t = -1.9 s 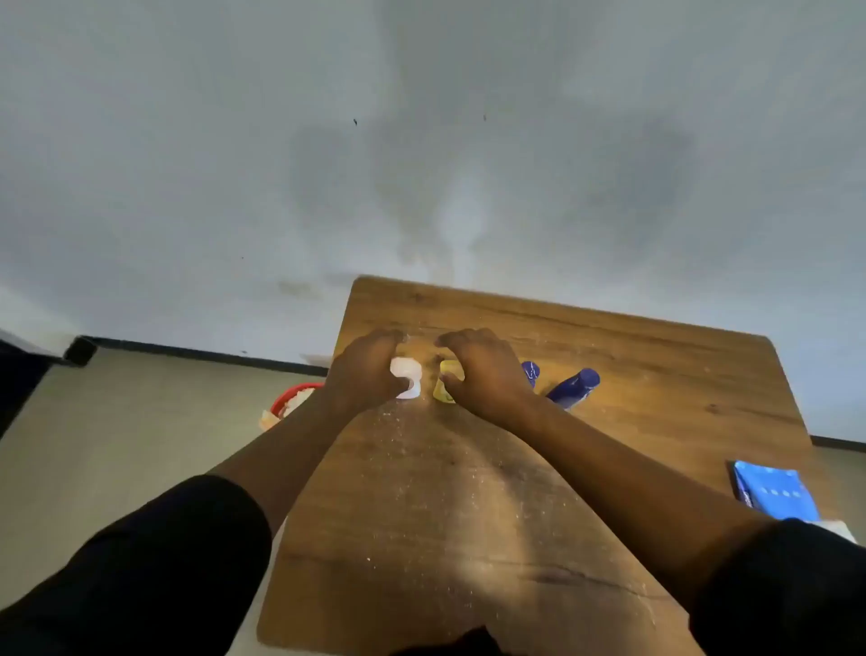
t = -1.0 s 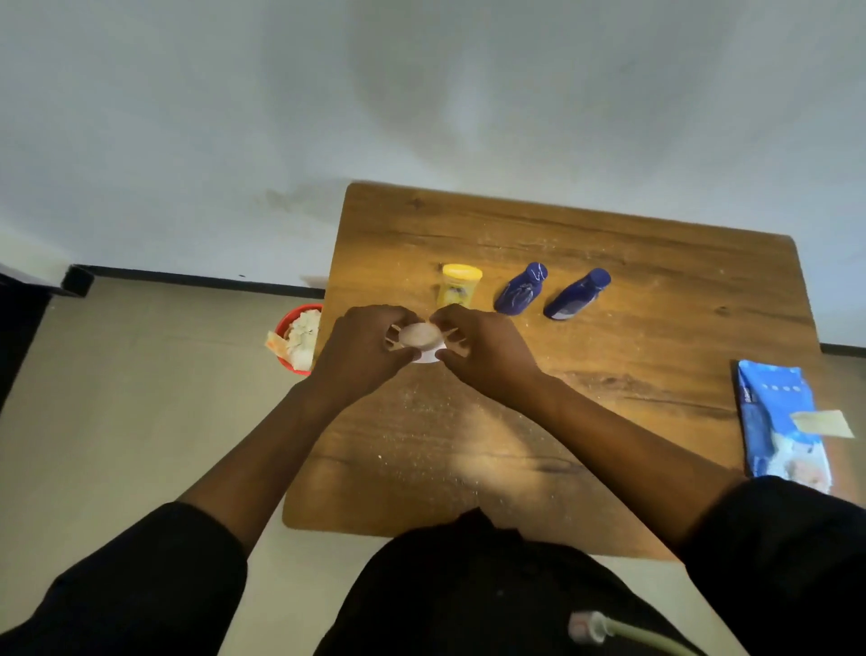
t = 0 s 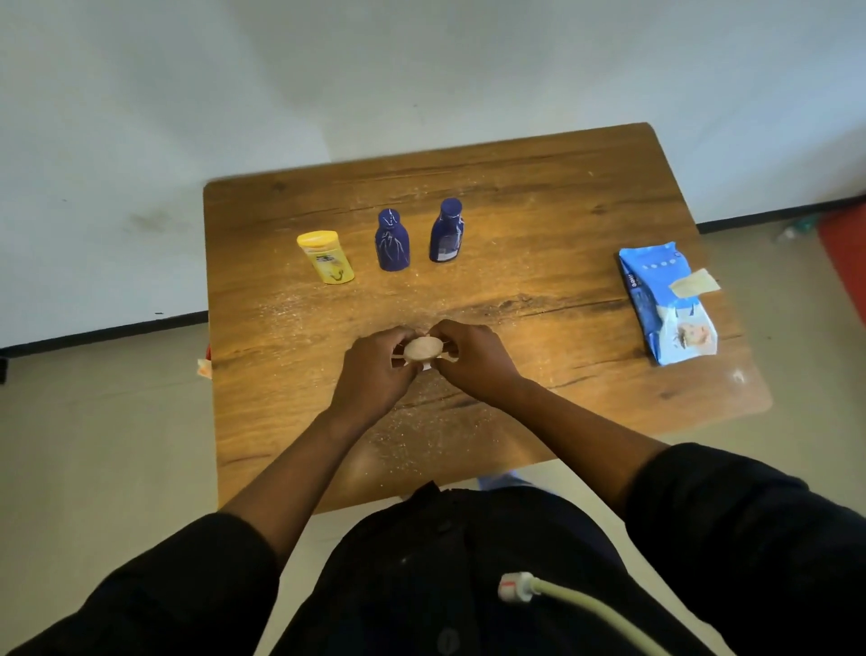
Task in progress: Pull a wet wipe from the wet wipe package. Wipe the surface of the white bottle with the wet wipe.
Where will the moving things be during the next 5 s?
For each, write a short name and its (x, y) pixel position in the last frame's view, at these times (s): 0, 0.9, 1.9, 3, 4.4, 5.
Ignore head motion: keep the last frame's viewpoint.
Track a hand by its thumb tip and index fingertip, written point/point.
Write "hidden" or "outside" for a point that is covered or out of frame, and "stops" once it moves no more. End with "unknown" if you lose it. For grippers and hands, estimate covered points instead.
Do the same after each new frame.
white bottle: (424, 352) hidden hidden hidden (441, 340) (422, 301)
white wet wipe: (694, 284) (694, 284) (702, 283) (530, 276) (487, 295) (462, 305)
left hand: (426, 363)/(424, 336) (589, 336)/(596, 290) (660, 344)/(674, 301) (517, 289)/(520, 280) (426, 337)/(419, 314) (400, 299)/(399, 275)
right hand: (435, 362)/(430, 340) (656, 321)/(650, 307) (719, 283)/(724, 286) (548, 262)/(552, 240) (504, 302)/(499, 288) (491, 331)/(475, 305)

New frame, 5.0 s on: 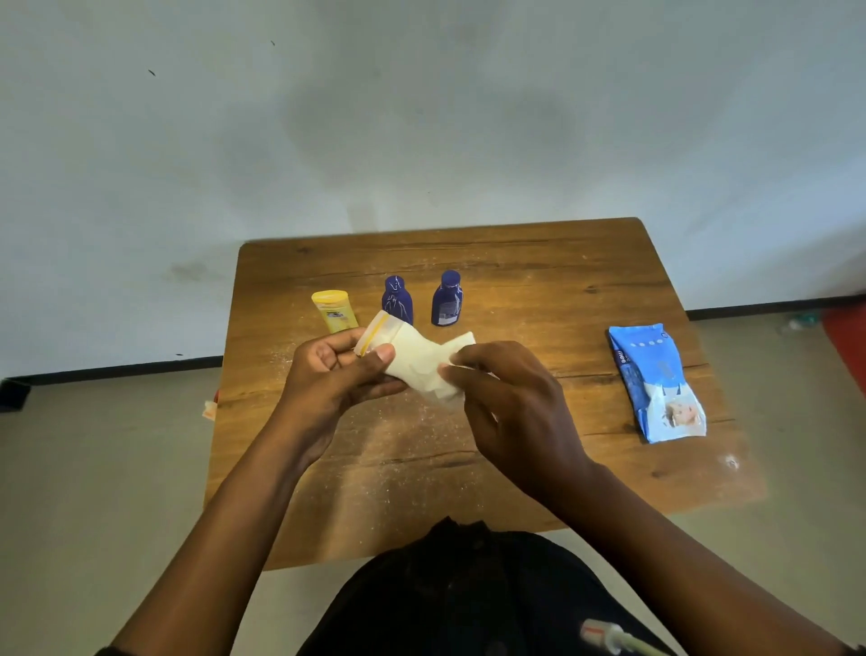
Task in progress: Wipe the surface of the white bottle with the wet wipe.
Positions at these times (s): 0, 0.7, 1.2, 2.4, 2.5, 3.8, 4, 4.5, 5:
white bottle: (406, 356) (434, 358) (446, 358) (448, 354) (435, 339) (425, 296) (428, 282) (432, 282) (435, 286)
white wet wipe: (444, 363) (419, 320) (430, 310) (429, 285) (437, 305) (497, 270) (495, 268) (499, 298) (509, 299)
left hand: (387, 352)/(390, 331) (425, 349)/(428, 308) (430, 342)/(429, 298) (426, 342)/(425, 294) (396, 330)/(401, 281) (385, 299)/(405, 281) (392, 293)/(413, 276) (396, 289)/(416, 274) (399, 288)/(410, 272)
right hand: (468, 388)/(454, 363) (436, 346)/(436, 323) (455, 322)/(449, 306) (483, 306)/(454, 286) (489, 316)/(463, 299) (512, 295)/(512, 266) (506, 296)/(504, 273) (501, 311)/(502, 284) (511, 305)/(518, 276)

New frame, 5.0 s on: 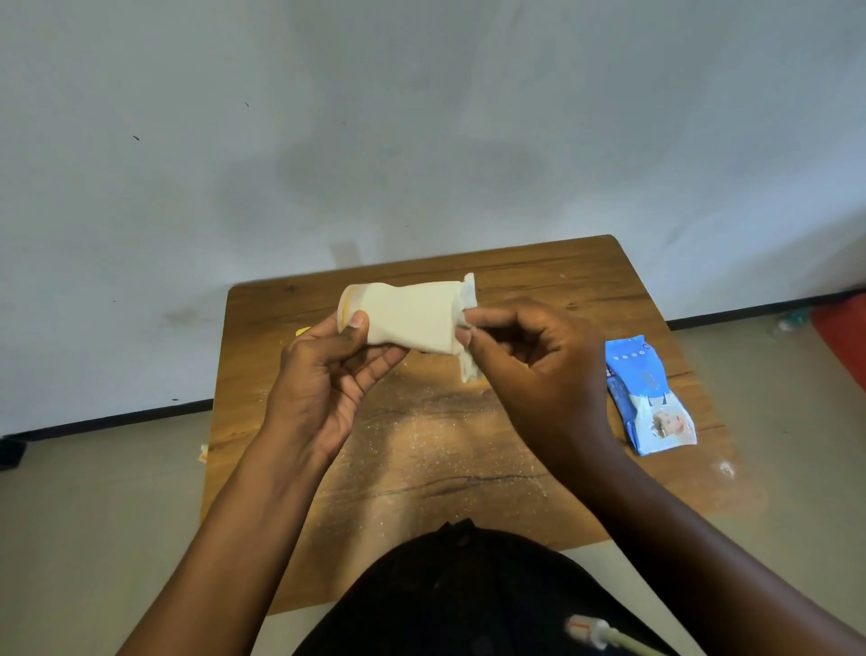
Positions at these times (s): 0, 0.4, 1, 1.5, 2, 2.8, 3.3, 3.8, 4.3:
white bottle: (402, 317) (394, 314) (406, 345) (424, 360) (408, 361) (413, 355) (402, 350) (411, 353) (405, 342)
white wet wipe: (465, 325) (441, 372) (415, 312) (428, 281) (435, 310) (451, 335) (432, 288) (429, 300) (438, 306)
left hand: (367, 321)/(378, 306) (356, 317)/(357, 301) (394, 322)/(376, 297) (436, 329)/(433, 312) (430, 349)/(434, 344) (435, 356)/(442, 325) (428, 344)/(431, 343) (438, 358)/(437, 354) (433, 350)/(421, 325)
right hand: (469, 330)/(471, 303) (445, 363)/(445, 342) (449, 338)/(424, 315) (454, 301)/(448, 271) (418, 317)/(427, 281) (431, 297)/(433, 295) (467, 319)/(449, 284) (447, 322)/(436, 300) (460, 327)/(447, 304)

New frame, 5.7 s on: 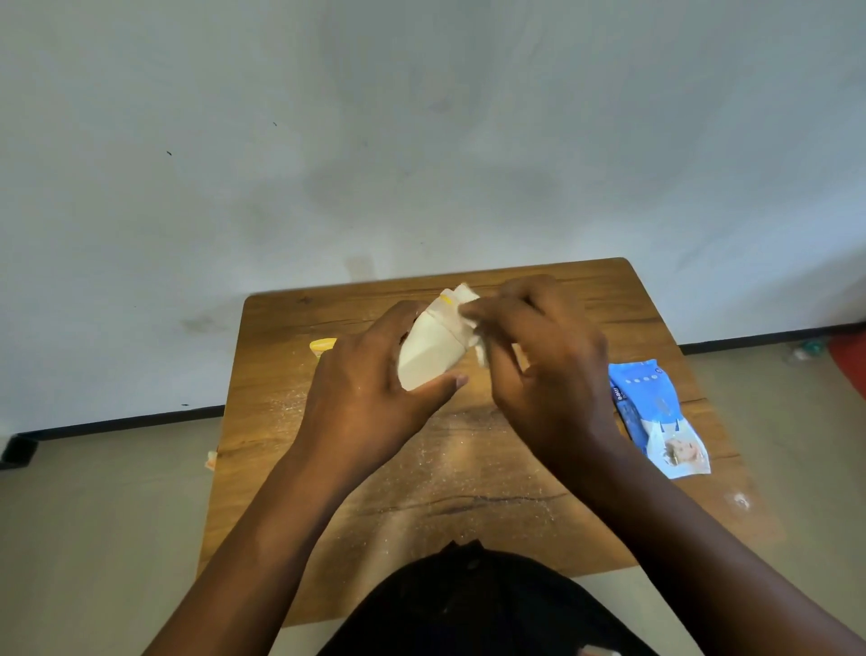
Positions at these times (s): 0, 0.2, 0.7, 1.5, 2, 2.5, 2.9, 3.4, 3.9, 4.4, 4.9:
white bottle: (429, 348) (423, 348) (420, 359) (405, 360) (405, 360) (411, 369) (417, 373) (409, 378) (408, 375) (420, 372) (410, 367)
white wet wipe: (470, 314) (499, 309) (496, 295) (469, 339) (466, 345) (451, 347) (493, 315) (429, 376) (427, 381) (463, 357) (454, 340)
left hand: (470, 375)/(438, 308) (467, 374)/(437, 327) (468, 372)/(440, 323) (442, 386)/(437, 326) (445, 383)/(442, 327) (445, 389)/(446, 344) (436, 399)/(437, 352) (422, 376)/(419, 374) (420, 374)/(433, 363) (443, 372)/(446, 349) (457, 363)/(463, 327)
right hand: (492, 330)/(484, 305) (520, 304)/(515, 280) (520, 291)/(513, 266) (482, 339)/(463, 320) (478, 340)/(460, 321) (468, 343)/(451, 325) (508, 304)/(491, 281) (454, 375)/(429, 346) (457, 385)/(430, 359) (485, 360)/(461, 326) (473, 365)/(455, 340)

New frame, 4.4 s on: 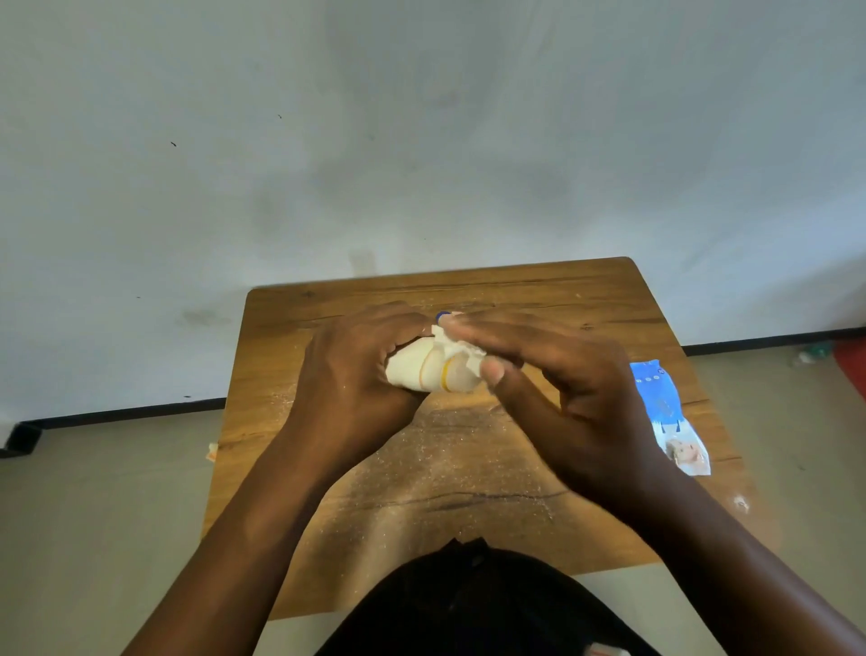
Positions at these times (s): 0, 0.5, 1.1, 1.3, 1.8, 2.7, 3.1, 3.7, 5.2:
white bottle: (421, 367) (410, 361) (390, 327) (422, 360) (416, 337) (424, 342) (444, 350) (421, 359) (370, 342)
white wet wipe: (464, 352) (455, 334) (525, 334) (485, 321) (403, 361) (433, 330) (461, 279) (435, 291) (371, 363)
left hand: (443, 367)/(447, 344) (458, 358)/(464, 322) (448, 347)/(445, 326) (398, 281)/(473, 319) (398, 283)/(457, 302) (400, 269)/(469, 290) (404, 283)/(449, 291) (411, 270)/(466, 304) (325, 322)/(403, 313)
right hand: (486, 355)/(462, 321) (474, 360)/(456, 334) (537, 318)/(530, 292) (507, 306)/(500, 275) (425, 399)/(406, 385) (456, 341)/(444, 329) (491, 299)/(475, 279) (466, 307)/(448, 294) (410, 382)/(387, 370)

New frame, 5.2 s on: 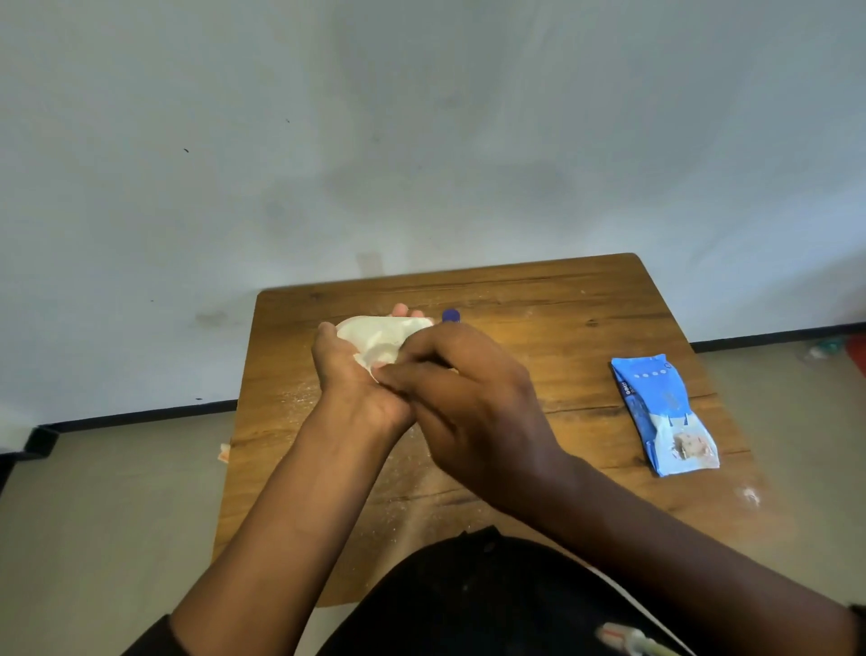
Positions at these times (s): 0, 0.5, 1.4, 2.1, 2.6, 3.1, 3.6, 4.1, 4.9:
white bottle: (379, 335) (376, 329) (381, 314) (409, 309) (434, 326) (429, 327) (441, 331) (431, 336) (396, 360)
white wet wipe: (380, 354) (428, 322) (423, 331) (483, 287) (458, 295) (457, 286) (462, 265) (506, 253) (397, 340)
left hand: (335, 317)/(410, 306) (319, 298)/(403, 299) (334, 287)/(407, 281) (350, 246)/(422, 257) (385, 264)/(455, 267) (388, 271)/(455, 273) (454, 330)/(463, 286) (411, 301)/(460, 286) (366, 331)/(413, 306)
right hand: (418, 373)/(395, 361) (450, 335)/(432, 318) (442, 346)/(426, 332) (517, 281)/(509, 261) (487, 280)/(486, 267) (473, 292)/(463, 277) (481, 282)/(462, 267) (525, 260)/(508, 244) (414, 373)/(398, 359)

